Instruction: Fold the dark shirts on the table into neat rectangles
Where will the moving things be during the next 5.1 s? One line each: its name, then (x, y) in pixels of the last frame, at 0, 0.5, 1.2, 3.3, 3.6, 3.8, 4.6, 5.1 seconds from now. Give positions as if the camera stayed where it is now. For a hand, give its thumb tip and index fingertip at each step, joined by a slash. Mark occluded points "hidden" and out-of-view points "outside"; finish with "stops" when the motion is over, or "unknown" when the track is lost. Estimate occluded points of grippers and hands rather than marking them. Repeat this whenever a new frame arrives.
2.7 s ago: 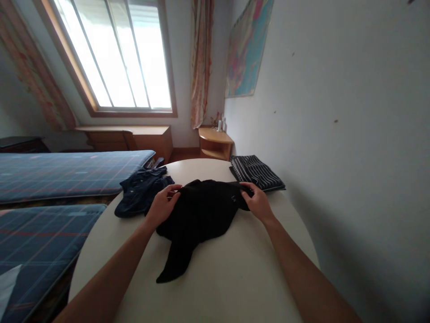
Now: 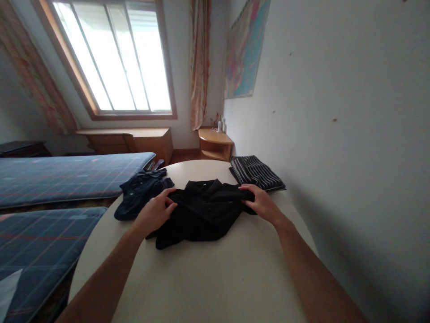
black polo shirt: (200, 212) (201, 205) (201, 202) (202, 207) (202, 209) (202, 209) (204, 207) (210, 206)
left hand: (175, 203)/(177, 190) (178, 203)/(177, 189) (171, 204)/(170, 193) (155, 186)/(151, 176) (162, 198)/(159, 184) (157, 188)/(153, 177) (158, 199)/(155, 186) (158, 194)/(160, 185)
right hand: (244, 199)/(238, 188) (239, 212)/(234, 192) (241, 206)/(234, 186) (257, 182)/(261, 174) (245, 195)/(252, 181) (253, 190)/(258, 178) (250, 200)/(253, 178) (266, 185)/(264, 177)

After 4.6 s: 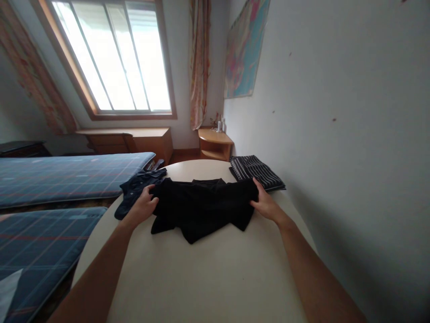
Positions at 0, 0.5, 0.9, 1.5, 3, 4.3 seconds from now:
black polo shirt: (204, 207) (210, 206) (210, 238) (214, 255) (201, 225) (203, 242)
left hand: (158, 199)/(155, 186) (158, 194)/(160, 185) (153, 230)/(153, 224) (184, 316)/outside (181, 165)/(179, 161) (186, 195)/(185, 194)
right hand: (250, 200)/(253, 178) (266, 185)/(263, 177) (279, 217)/(273, 211) (262, 284)/(258, 278) (216, 163)/(216, 155) (199, 197)/(193, 195)

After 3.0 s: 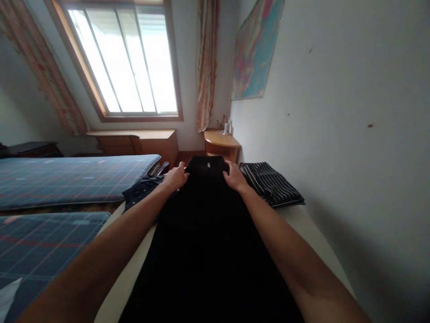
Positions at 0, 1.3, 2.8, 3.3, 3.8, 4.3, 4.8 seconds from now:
black polo shirt: (207, 242) (209, 262) (208, 258) (214, 252) (215, 253) (215, 253) (208, 243)
left hand: (186, 173)/(184, 168) (191, 206)/(189, 204) (161, 185)/(160, 177) (175, 194)/(176, 189) (198, 210)/(196, 199) (190, 198)/(190, 193) (163, 182)/(163, 181)
right hand: (225, 171)/(224, 162) (205, 210)/(199, 207) (204, 209)/(201, 206) (171, 302)/(159, 262) outside/(133, 317) (243, 193)/(241, 193) (246, 183)/(242, 186)

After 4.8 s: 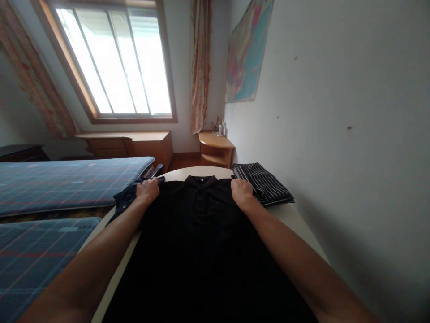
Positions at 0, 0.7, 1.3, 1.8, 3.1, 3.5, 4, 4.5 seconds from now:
black polo shirt: (202, 244) (200, 245) (199, 253) (201, 249) (204, 241) (204, 234) (204, 235) (201, 242)
left hand: (156, 184)/(157, 183) (195, 199)/(190, 191) (197, 212)/(192, 199) (204, 211)/(201, 199) (208, 182)/(206, 178) (205, 179)/(204, 176) (225, 201)/(223, 189) (213, 205)/(211, 193)
right hand: (238, 183)/(235, 186) (211, 196)/(214, 192) (205, 211)/(209, 199) (227, 190)/(227, 184) (238, 187)/(237, 181) (240, 188)/(235, 182) (244, 182)/(235, 175) (217, 186)/(215, 173)

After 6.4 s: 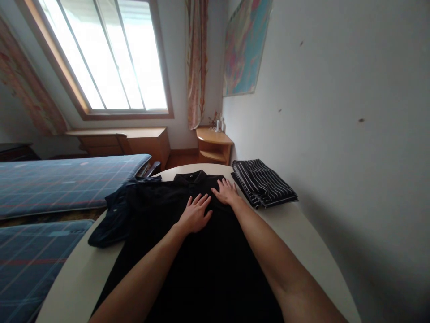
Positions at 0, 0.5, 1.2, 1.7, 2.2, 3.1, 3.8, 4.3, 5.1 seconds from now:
black polo shirt: (195, 247) (199, 256) (199, 262) (198, 262) (199, 260) (187, 265) (185, 268) (189, 263) (192, 284)
left hand: (211, 212)/(212, 198) (212, 213)/(215, 201) (218, 225)/(217, 208) (218, 223)/(217, 207) (214, 217)/(214, 202) (207, 210)/(213, 204) (202, 209)/(207, 200) (205, 210)/(207, 199) (204, 250)/(215, 232)
right hand: (212, 188)/(219, 180) (222, 211)/(223, 199) (248, 212)/(239, 207) (245, 213)/(239, 205) (241, 210)/(234, 202) (214, 241)/(215, 237) (209, 293)/(204, 251) (207, 272)/(206, 238) (236, 314)/(218, 288)

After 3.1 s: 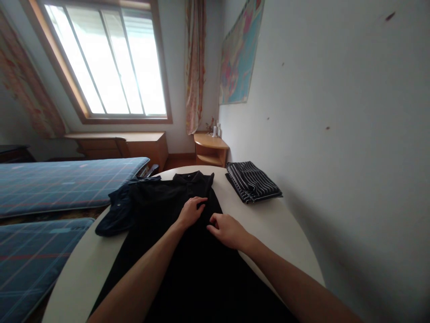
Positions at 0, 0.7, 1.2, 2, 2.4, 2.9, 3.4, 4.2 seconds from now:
black polo shirt: (185, 249) (184, 252) (187, 248) (190, 261) (185, 253) (186, 248) (187, 245) (190, 233)
left hand: (203, 204)/(208, 199) (199, 204)/(203, 196) (202, 205)/(203, 196) (200, 237)/(210, 222) (201, 269)/(220, 257) outside outside (220, 232)/(224, 216)
right hand: (209, 228)/(210, 225) (204, 267)/(200, 237) (202, 251)/(202, 227) (224, 274)/(211, 261) (220, 233)/(217, 234) (222, 226)/(218, 224) (221, 227)/(216, 222) (219, 180)/(219, 178)

